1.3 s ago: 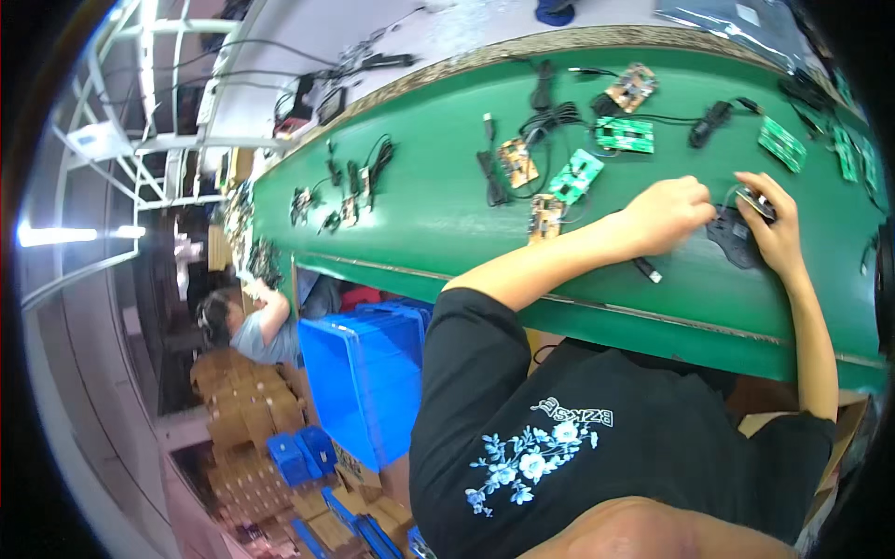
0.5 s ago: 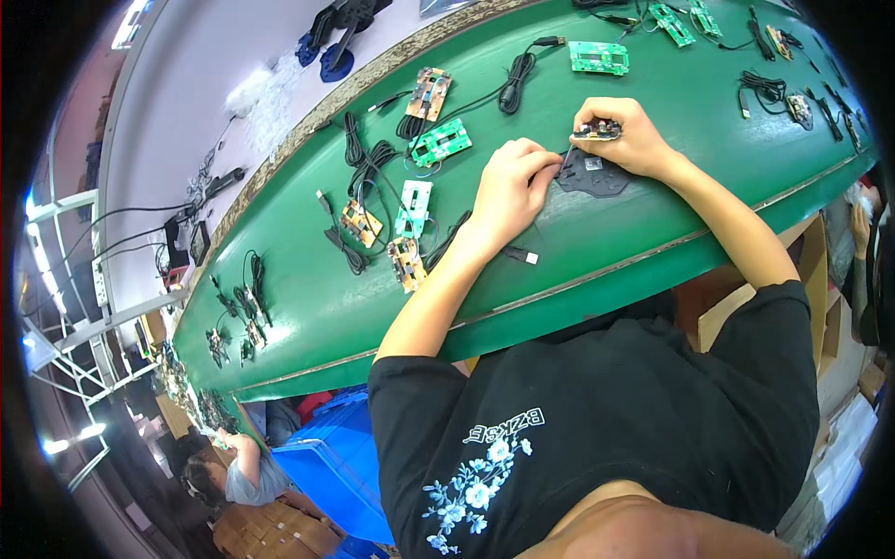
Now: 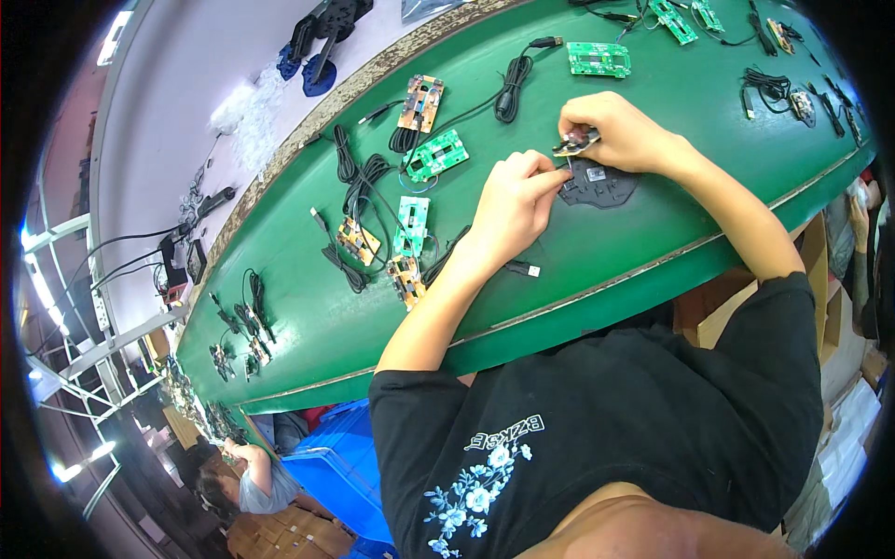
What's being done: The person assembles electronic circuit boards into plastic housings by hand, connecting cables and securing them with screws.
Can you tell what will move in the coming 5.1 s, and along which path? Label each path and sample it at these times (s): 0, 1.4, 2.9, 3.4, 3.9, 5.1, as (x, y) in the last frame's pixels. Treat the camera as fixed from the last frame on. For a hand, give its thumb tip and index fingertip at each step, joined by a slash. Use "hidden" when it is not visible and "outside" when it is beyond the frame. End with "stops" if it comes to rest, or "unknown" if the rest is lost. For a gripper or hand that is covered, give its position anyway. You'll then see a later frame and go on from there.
brown and green circuit board with cable: (576, 143) (579, 176) (593, 174) (582, 178) (576, 178) (570, 176)
left hand: (558, 186)/(565, 175) (556, 185)/(573, 159) (577, 208)/(570, 170) (570, 204)/(558, 166) (567, 204)/(550, 160) (554, 206)/(554, 173)
right hand: (573, 149)/(574, 133) (608, 201)/(590, 177) (628, 190)/(604, 160) (618, 194)/(598, 165) (613, 200)/(589, 165) (602, 195)/(589, 169)

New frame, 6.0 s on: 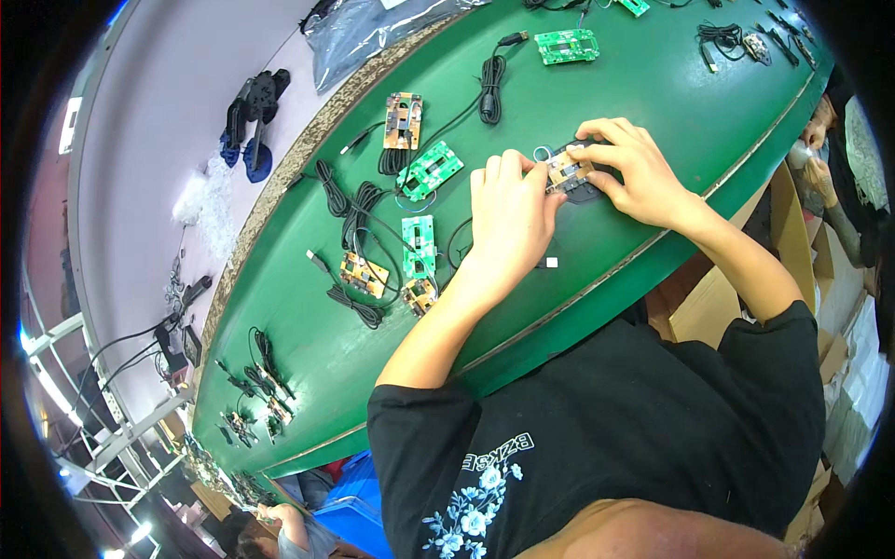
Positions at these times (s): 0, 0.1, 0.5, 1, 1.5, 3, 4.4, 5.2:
brown and green circuit board with cable: (566, 169) (566, 164) (563, 169) (567, 173) (558, 175) (766, 113) stops
black plastic mouse base: hidden hidden hidden hidden hidden (421, 316) (445, 275) (452, 282)
left hand: (557, 198)/(544, 167) (558, 197)/(544, 167) (558, 194)/(545, 166) (558, 194)/(544, 162) (527, 275)/(501, 237) (473, 323)/(454, 289) (467, 284)/(443, 230) (430, 255)/(408, 218)
right hand: (589, 175)/(575, 155) (588, 170)/(577, 150) (567, 158)/(578, 142) (597, 175)/(576, 152) (567, 205)/(548, 161) (278, 220)/(270, 221) (475, 256)/(468, 246) unknown

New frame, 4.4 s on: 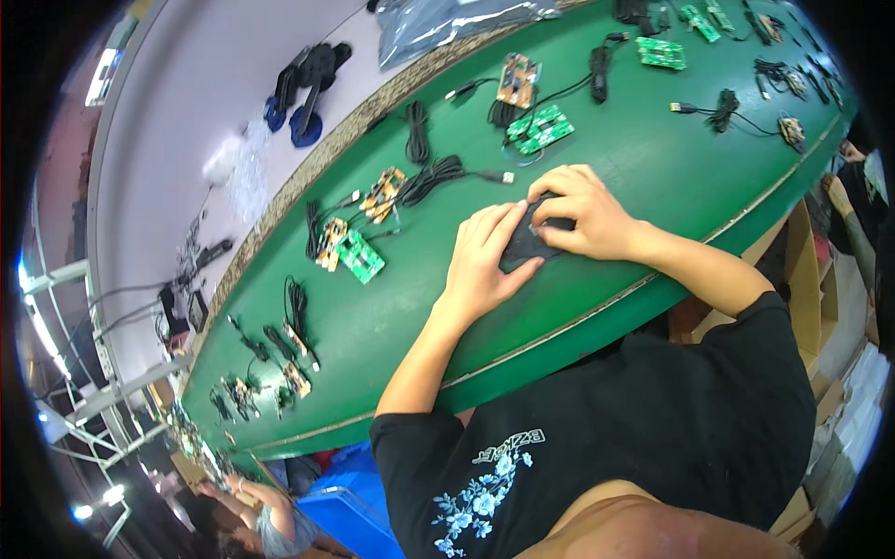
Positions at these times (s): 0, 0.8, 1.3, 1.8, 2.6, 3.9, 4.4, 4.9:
brown and green circuit board with cable: (660, 53) hidden outside (606, 298) (570, 265) (545, 196) (518, 202) (551, 210)
left hand: (534, 262)/(523, 201) (503, 226)/(487, 186) (425, 266)/(436, 225) (541, 301)/(543, 299) (501, 240)/(503, 230) (518, 239)/(526, 221) (521, 240)/(531, 218) (526, 239)/(524, 225)

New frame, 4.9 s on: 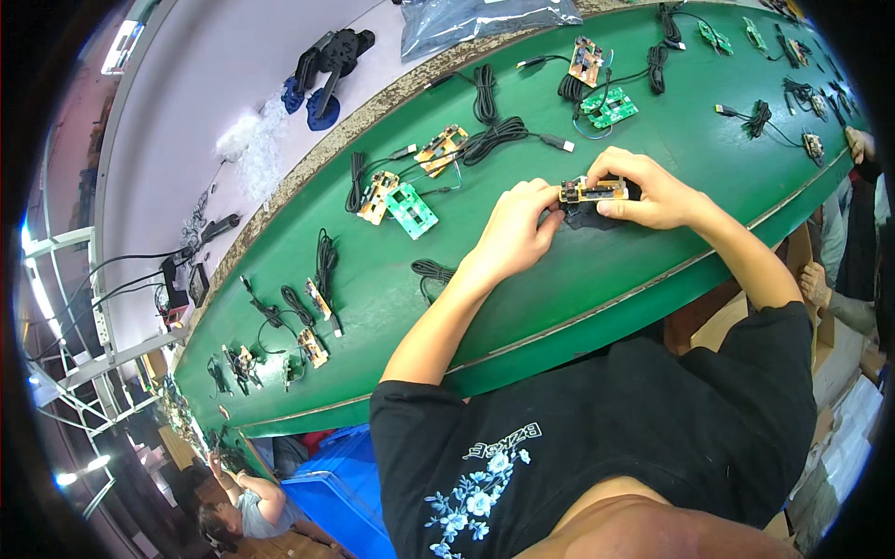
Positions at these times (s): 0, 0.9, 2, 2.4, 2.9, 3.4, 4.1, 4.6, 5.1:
brown and green circuit board with cable: (593, 190) (582, 204) (592, 204) (590, 200) (591, 201) (627, 189) (768, 159) stops
black plastic mouse base: (596, 211) (592, 215) (612, 216) (610, 216) (609, 218) (628, 205) hidden hidden hidden
black plastic mouse base: hidden hidden hidden hidden hidden hidden (316, 92) (455, 236) (469, 293)
left hand: (561, 216)/(560, 203) (566, 217)/(567, 186) (582, 230)/(573, 206) (580, 226)/(571, 200) (584, 228)/(574, 203) (557, 236)/(545, 191) (420, 216)/(407, 199) (501, 254)/(487, 232) (484, 309)/(481, 268)
right hand: (600, 209)/(595, 186) (604, 220)/(591, 203) (612, 200)/(604, 184) (610, 197)/(602, 182) (607, 200)/(604, 185) (644, 208)/(625, 170) (347, 87)/(332, 81) (300, 159)/(295, 152) (324, 177)/(314, 170)

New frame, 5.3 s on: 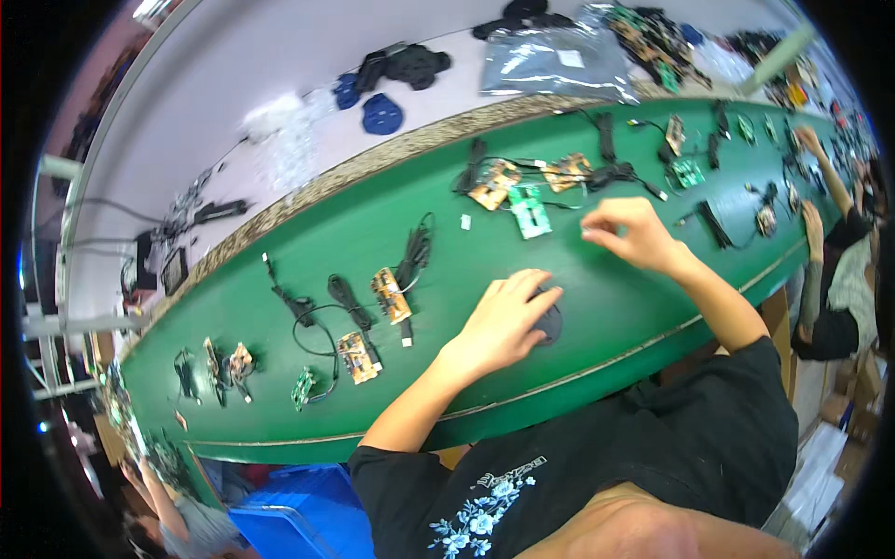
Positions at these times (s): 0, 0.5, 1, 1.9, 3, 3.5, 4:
brown and green circuit board with cable: (685, 173) (685, 173) (685, 173) (680, 174) hidden (637, 258) (597, 263)
black plastic mouse base: (545, 321) (586, 333) (607, 282) (605, 309) stops
small clear plastic lens: hidden (633, 266) (620, 277) (605, 300) stops
left hand: (540, 338)/(558, 289) (552, 353)/(562, 301) (559, 318)/(560, 254) (557, 310)/(564, 260) (575, 258)/(562, 206) (555, 282)/(555, 275) (546, 298)/(551, 288)
right hand: (587, 240)/(589, 230) (623, 266)/(622, 259) (604, 277)/(606, 269) (680, 193)/(681, 161) unknown

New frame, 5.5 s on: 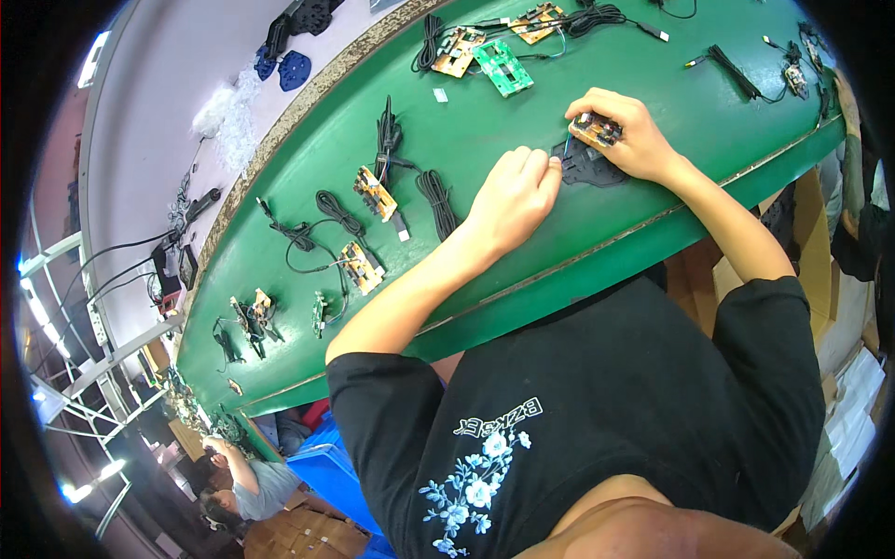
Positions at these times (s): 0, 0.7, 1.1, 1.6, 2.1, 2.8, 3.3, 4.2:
brown and green circuit board with cable: (596, 130) (586, 122) (562, 129) (593, 143) (591, 156) (590, 159) (597, 159) (604, 151)
black plastic mouse base: (590, 162) (590, 162) (590, 162) (590, 162) (598, 159) (610, 155) (614, 149) (627, 163)
left hand: (547, 179)/(553, 164) (560, 167)/(564, 154) (563, 169)/(566, 150) (560, 165)/(570, 141) (583, 176)/(573, 152) (584, 184)/(569, 150) (584, 187)/(576, 156) (594, 180)/(581, 154)
right hand: (576, 132)/(572, 114) (577, 129)/(578, 117) (571, 122)/(562, 113) (609, 159)/(592, 140) (612, 176)/(591, 152) (624, 160)/(605, 137) (631, 170)/(607, 144) (624, 150)/(610, 117)

